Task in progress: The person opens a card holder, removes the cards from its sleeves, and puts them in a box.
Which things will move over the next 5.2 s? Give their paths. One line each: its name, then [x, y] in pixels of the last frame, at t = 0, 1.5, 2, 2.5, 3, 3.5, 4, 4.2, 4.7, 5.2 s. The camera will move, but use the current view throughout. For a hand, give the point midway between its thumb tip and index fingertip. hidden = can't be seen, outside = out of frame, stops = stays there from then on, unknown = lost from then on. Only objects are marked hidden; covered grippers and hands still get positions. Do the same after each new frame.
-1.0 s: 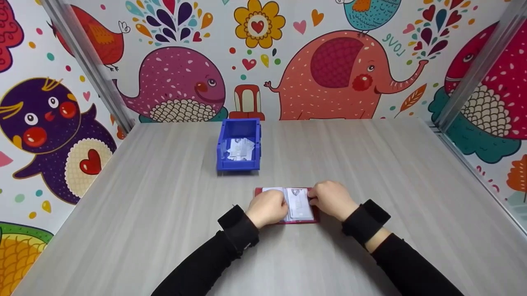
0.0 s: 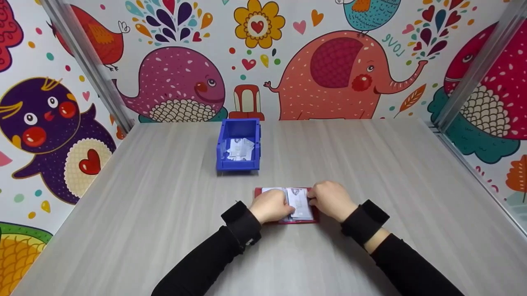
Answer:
white printed card: [298, 203] [288, 203] [282, 202] [278, 201] [271, 184] [259, 163] [248, 143] [244, 142] stops
left hand: [287, 213] [274, 213] [267, 212] [261, 211] [255, 196] [245, 175] [237, 158] stops

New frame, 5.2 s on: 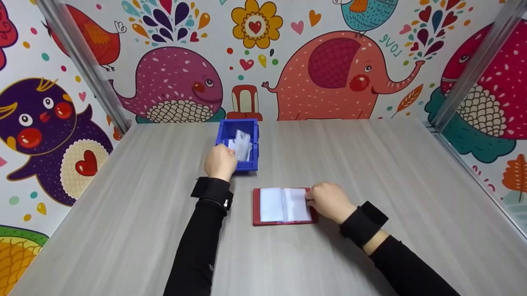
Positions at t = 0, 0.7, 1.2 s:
left hand: [232, 157] [229, 160] [235, 169]

